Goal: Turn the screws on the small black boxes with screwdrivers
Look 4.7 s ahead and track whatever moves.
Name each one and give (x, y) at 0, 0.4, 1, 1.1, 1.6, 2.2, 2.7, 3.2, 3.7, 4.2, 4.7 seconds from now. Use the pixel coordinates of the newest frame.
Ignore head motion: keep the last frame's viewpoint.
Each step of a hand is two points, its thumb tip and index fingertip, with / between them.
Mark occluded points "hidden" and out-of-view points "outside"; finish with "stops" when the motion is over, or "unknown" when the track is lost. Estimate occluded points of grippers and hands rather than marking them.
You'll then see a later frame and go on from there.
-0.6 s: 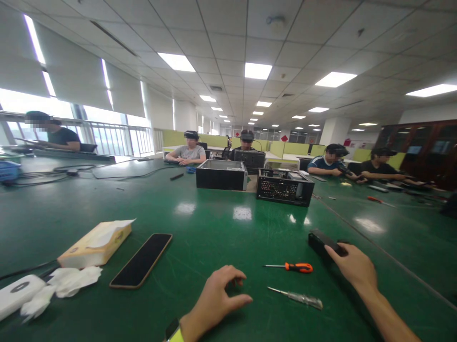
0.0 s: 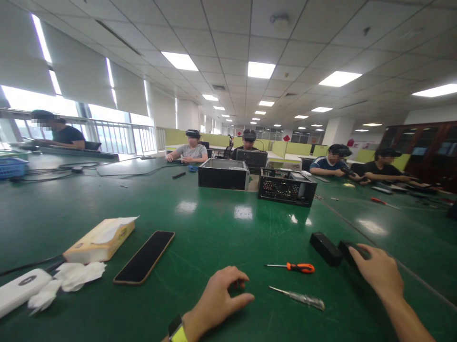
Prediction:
small black box: (351, 253) (326, 264) (265, 293) (261, 299) stops
orange-handled screwdriver: (296, 267) (296, 267) (296, 267) (296, 267) (296, 267) (296, 267) (296, 267) (296, 267) (296, 266) (311, 250) (302, 262)
left hand: (251, 300)/(248, 287) (249, 297)/(248, 287) (258, 315)/(254, 270) (260, 325)/(257, 283) (258, 307)/(254, 289) (260, 313)/(253, 289) (258, 317)/(252, 288) (255, 313)/(252, 288) stops

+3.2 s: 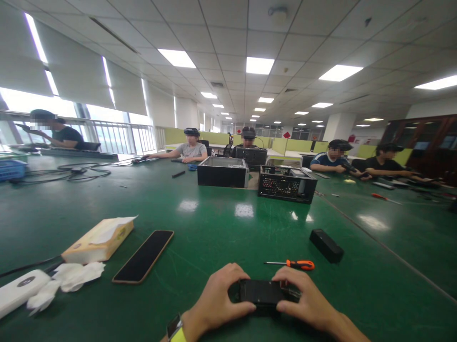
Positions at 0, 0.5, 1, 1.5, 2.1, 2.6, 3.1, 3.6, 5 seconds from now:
orange-handled screwdriver: (296, 264) (296, 264) (311, 248) (301, 260) (300, 256) (298, 257) (282, 255) (286, 255) (293, 258)
right hand: (276, 308)/(273, 286) (299, 266)/(298, 257) (321, 244)/(314, 243) (314, 249)/(307, 238) (315, 248)/(312, 234) (310, 248)/(308, 239) (290, 247)/(280, 239) (293, 247)/(283, 238) (294, 251)/(286, 240)

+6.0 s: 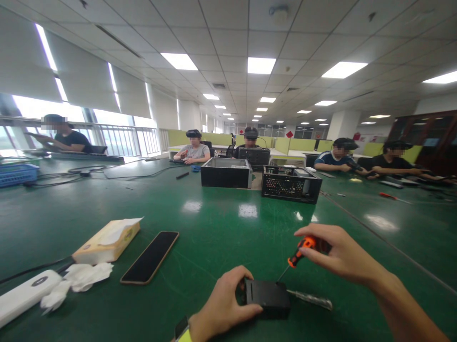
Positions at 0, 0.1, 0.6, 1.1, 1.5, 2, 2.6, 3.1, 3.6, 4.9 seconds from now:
orange-handled screwdriver: (297, 257) (296, 258) (297, 261) (294, 258) (294, 260) (293, 264) (291, 271) (288, 271) stops
right hand: (302, 249)/(294, 241) (303, 251)/(294, 241) (301, 257)/(305, 254) (303, 252)/(292, 242) (289, 252)/(311, 255) (291, 262)/(298, 264) (290, 267)/(290, 264) (287, 266)/(287, 264) (282, 270)/(281, 260) (285, 272)/(283, 255)

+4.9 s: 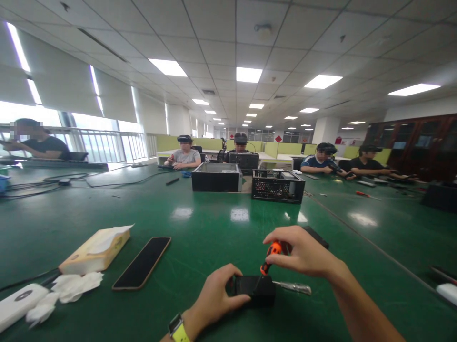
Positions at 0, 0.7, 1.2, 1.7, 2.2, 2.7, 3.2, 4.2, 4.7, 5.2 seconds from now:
orange-handled screwdriver: (268, 261) (269, 262) (265, 263) (268, 262) (269, 266) (270, 263) (271, 264) (272, 264) (272, 236) (268, 265)
right hand: (267, 261)/(265, 249) (267, 255)/(266, 248) (268, 258)/(262, 246) (273, 259)/(263, 246) (270, 264)/(273, 258) (273, 261)/(272, 256) (275, 262)/(275, 257) (272, 258)/(284, 258) (282, 245)/(280, 240) (271, 272)/(269, 262)

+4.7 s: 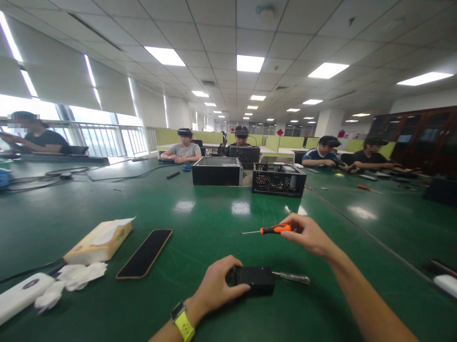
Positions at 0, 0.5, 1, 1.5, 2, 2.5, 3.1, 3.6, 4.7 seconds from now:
small black box: (319, 232) (319, 232) (319, 232) (319, 232) (316, 234) (254, 251) (246, 280) stops
small black box: (254, 279) (255, 282) (275, 249) (344, 238) (345, 243) stops
orange-handled screwdriver: (272, 230) (268, 259) (265, 259) (265, 259) (265, 259) (265, 259) (265, 259) (265, 259) (267, 255)
left hand: (247, 289)/(243, 274) (244, 288)/(242, 274) (238, 270)/(235, 256) (218, 247)/(204, 266) (222, 249)/(209, 268) (236, 259)/(232, 247) (241, 294)/(240, 271) (241, 297)/(236, 274) (240, 292)/(238, 275)
right hand: (282, 238)/(281, 233) (270, 264)/(269, 254) (276, 258)/(279, 244) (341, 237)/(350, 241) (310, 232)/(316, 234) (266, 256)/(267, 243) (256, 304)/(251, 269) (259, 295)/(253, 270) (278, 257)/(279, 256)

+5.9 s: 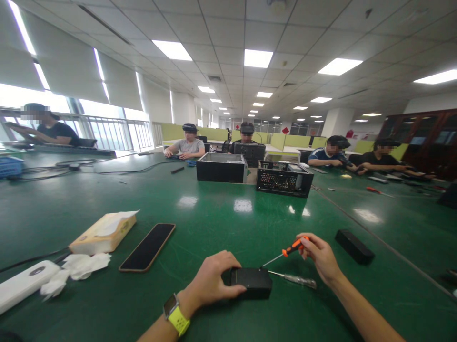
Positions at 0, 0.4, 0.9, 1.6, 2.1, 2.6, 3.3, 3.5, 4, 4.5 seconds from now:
orange-handled screwdriver: (289, 250) (290, 251) (275, 246) (277, 246) (281, 250) (282, 250) (276, 247) (275, 245) (279, 250) (274, 246)
right hand: (302, 239)/(296, 239) (302, 240)/(296, 238) (276, 240)/(280, 240) (277, 237)/(273, 232) (277, 243)/(276, 240) (279, 243)/(276, 239) (279, 244)/(271, 234) (280, 242)/(269, 228) (275, 244)/(271, 238) (281, 244)/(271, 235)

